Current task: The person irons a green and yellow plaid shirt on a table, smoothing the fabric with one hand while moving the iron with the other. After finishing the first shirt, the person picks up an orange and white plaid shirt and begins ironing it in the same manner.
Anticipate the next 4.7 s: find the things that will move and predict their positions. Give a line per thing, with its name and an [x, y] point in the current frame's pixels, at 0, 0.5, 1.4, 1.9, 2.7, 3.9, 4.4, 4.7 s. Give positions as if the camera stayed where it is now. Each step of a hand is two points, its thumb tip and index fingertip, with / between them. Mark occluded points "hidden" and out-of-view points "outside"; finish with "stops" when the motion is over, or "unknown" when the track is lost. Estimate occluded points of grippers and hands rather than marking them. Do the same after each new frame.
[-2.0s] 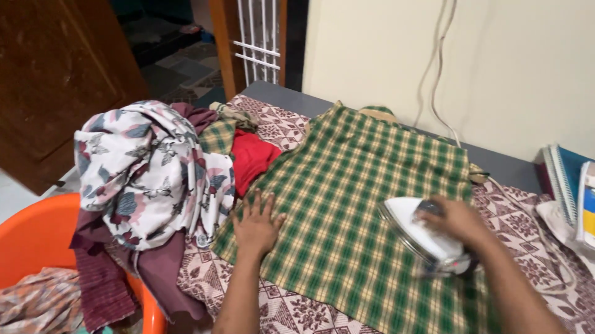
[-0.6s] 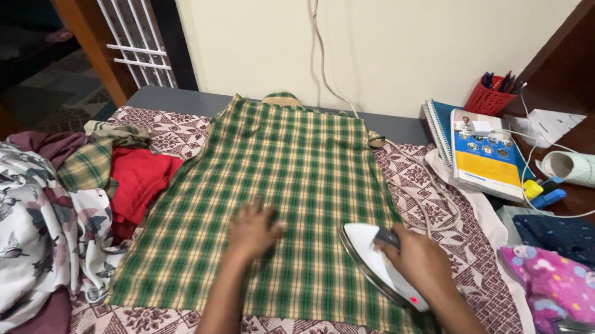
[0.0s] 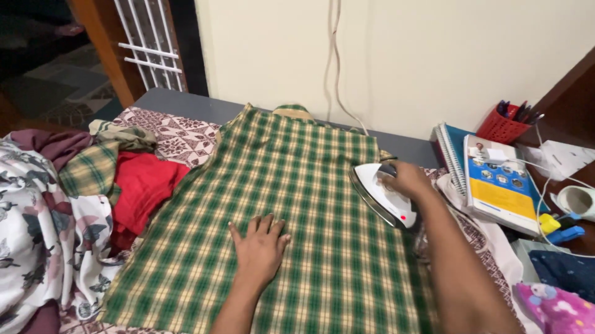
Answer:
white and gray electric iron: [386, 195] outside [288, 162] [227, 170] [175, 222] [274, 262] [360, 238] [405, 194]
left hand: [286, 235]/[280, 224] [283, 240]/[276, 222] [255, 222]/[236, 205] [247, 219]/[234, 207] [89, 271]/[101, 257] [102, 255]/[103, 250] [265, 236]/[254, 215] [264, 234]/[253, 213]
right hand: [379, 179]/[387, 166] outside/[403, 318] [279, 152]/[287, 138] [213, 160]/[220, 144] [174, 169]/[176, 176] [254, 236]/[259, 232] [360, 219]/[365, 196] [402, 173]/[409, 160]

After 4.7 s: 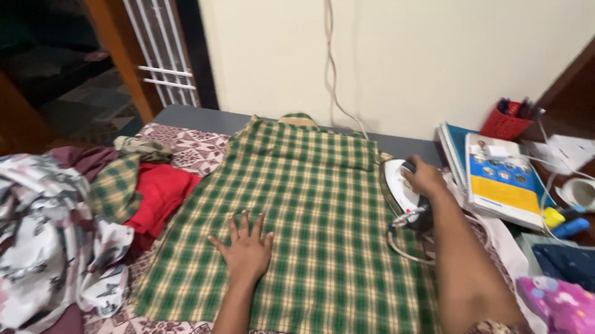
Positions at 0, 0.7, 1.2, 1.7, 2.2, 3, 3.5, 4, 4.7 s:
white and gray electric iron: [407, 193] [448, 309] [380, 187] [300, 164] [272, 185] [310, 229] [366, 248] [293, 301] [207, 283]
left hand: [270, 234]/[258, 214] [269, 236]/[259, 218] [269, 236]/[258, 215] [271, 232]/[259, 212] [233, 225]/[216, 212] [201, 247]/[187, 233] [204, 249]/[189, 236] [143, 270]/[138, 255] [116, 283]/[118, 271]
right hand: [403, 172]/[410, 159] [444, 282]/[450, 264] [374, 169]/[383, 159] [294, 150]/[298, 142] [257, 169]/[268, 157] [298, 203]/[309, 195] [358, 231]/[362, 210] [275, 289]/[286, 271] [177, 267]/[195, 247]

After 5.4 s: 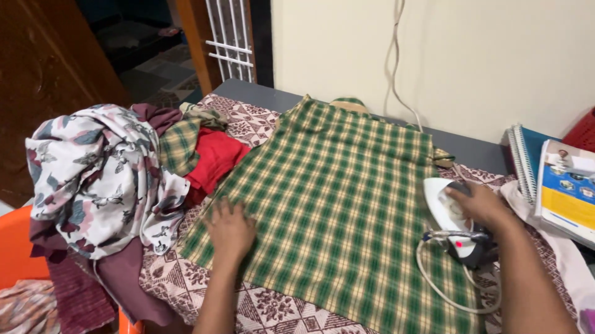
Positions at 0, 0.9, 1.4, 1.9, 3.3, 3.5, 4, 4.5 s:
white and gray electric iron: [454, 219] [397, 193] [330, 230] [293, 169] [450, 212] [463, 269] [475, 259] [439, 223]
left hand: [251, 216]/[239, 201] [305, 220]/[298, 202] [264, 198]/[266, 194] [226, 193]/[231, 194] [259, 209]/[243, 191] [260, 209]/[245, 191] [304, 230]/[300, 205] [296, 229]/[294, 207]
right hand: [447, 192]/[457, 192] [403, 160]/[405, 168] [322, 213]/[327, 203] [290, 155]/[298, 147] [450, 183]/[468, 182] [465, 242]/[482, 241] [473, 232]/[489, 231] [419, 199]/[425, 189]

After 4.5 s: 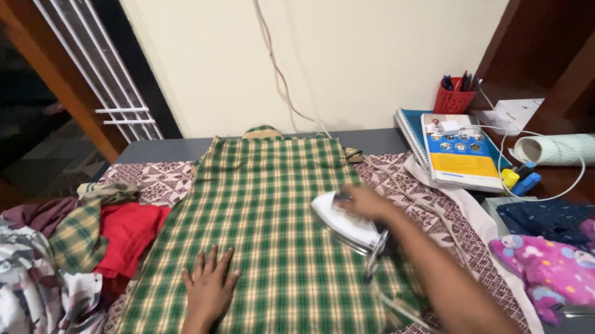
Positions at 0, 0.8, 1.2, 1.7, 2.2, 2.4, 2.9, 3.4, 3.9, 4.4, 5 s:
white and gray electric iron: [350, 223] [338, 204] [338, 219] [401, 246] [432, 224] stops
green and yellow plaid shirt: [271, 232] [271, 232] [271, 232] [271, 232] [275, 237] [275, 239] [205, 255] [201, 246] [199, 295] [149, 332] outside
left hand: [235, 272]/[228, 251] [218, 272]/[224, 256] [224, 270]/[223, 257] [254, 278]/[244, 266] [276, 281]/[268, 283] [277, 304]/[265, 304] outside [286, 238]/[283, 224] outside outside/[205, 294] outside
right hand: [333, 204]/[338, 194] [326, 185]/[333, 179] [330, 200]/[338, 190] [395, 222]/[410, 213] [427, 201]/[443, 187] [379, 226]/[387, 207] [335, 232]/[342, 205] [328, 234]/[334, 219] [316, 211]/[329, 197] [216, 291]/[213, 281] outside

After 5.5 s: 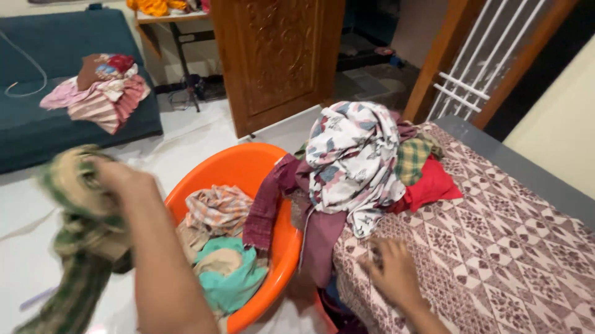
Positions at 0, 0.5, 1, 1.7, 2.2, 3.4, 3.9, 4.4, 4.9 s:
green and yellow plaid shirt: [84, 232] [216, 170] [482, 190] stops
tan and green plaid shorts: [413, 159] [413, 159] [413, 159] outside outside outside outside [556, 305] [547, 302]
white butterfly-print garment: [353, 160] [353, 160] [353, 160] [414, 192] [344, 255] [417, 173] stops
mauve garment with white seams: [403, 127] [403, 127] [403, 127] [526, 222] [399, 240] [468, 163] stops
left hand: [84, 154]/[91, 160] [289, 159]/[286, 155] [412, 215]/[416, 199] outside [408, 283]/[406, 262] [593, 261]/[591, 257] [485, 193]/[498, 186] [502, 260]/[513, 259] [504, 264]/[511, 263]
right hand: [363, 258]/[374, 241] [361, 257]/[374, 242] [380, 258]/[383, 250] [589, 293]/outside outside outside outside outside outside

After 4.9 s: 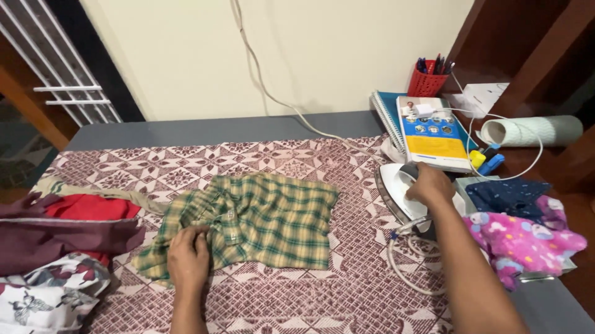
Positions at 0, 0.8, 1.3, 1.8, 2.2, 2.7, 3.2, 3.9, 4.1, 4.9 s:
white and gray electric iron: [407, 197] [379, 213] [379, 213] [379, 213] [379, 213] [379, 213] [379, 213] [358, 207] [312, 217] [245, 220]
tan and green plaid shorts: [246, 225] [246, 221] [257, 219] [256, 216] [267, 210] [246, 160] [263, 228] [258, 232] stops
left hand: [199, 236]/[205, 228] [182, 247]/[150, 224] [197, 260]/[186, 226] [184, 253]/[175, 239] [168, 251]/[154, 248] [124, 123]/[122, 109] [193, 299]/[201, 288] [214, 225]/[210, 208] [210, 227]/[202, 217] [193, 224]/[195, 216]
right hand: [407, 197]/[416, 171] [297, 201]/[294, 181] [241, 183]/[227, 175] [235, 186]/[222, 188] [281, 155]/[270, 144] [319, 94]/[301, 60] [348, 245]/[337, 233] [369, 181]/[377, 163] [328, 187]/[329, 173] [273, 208]/[265, 190]

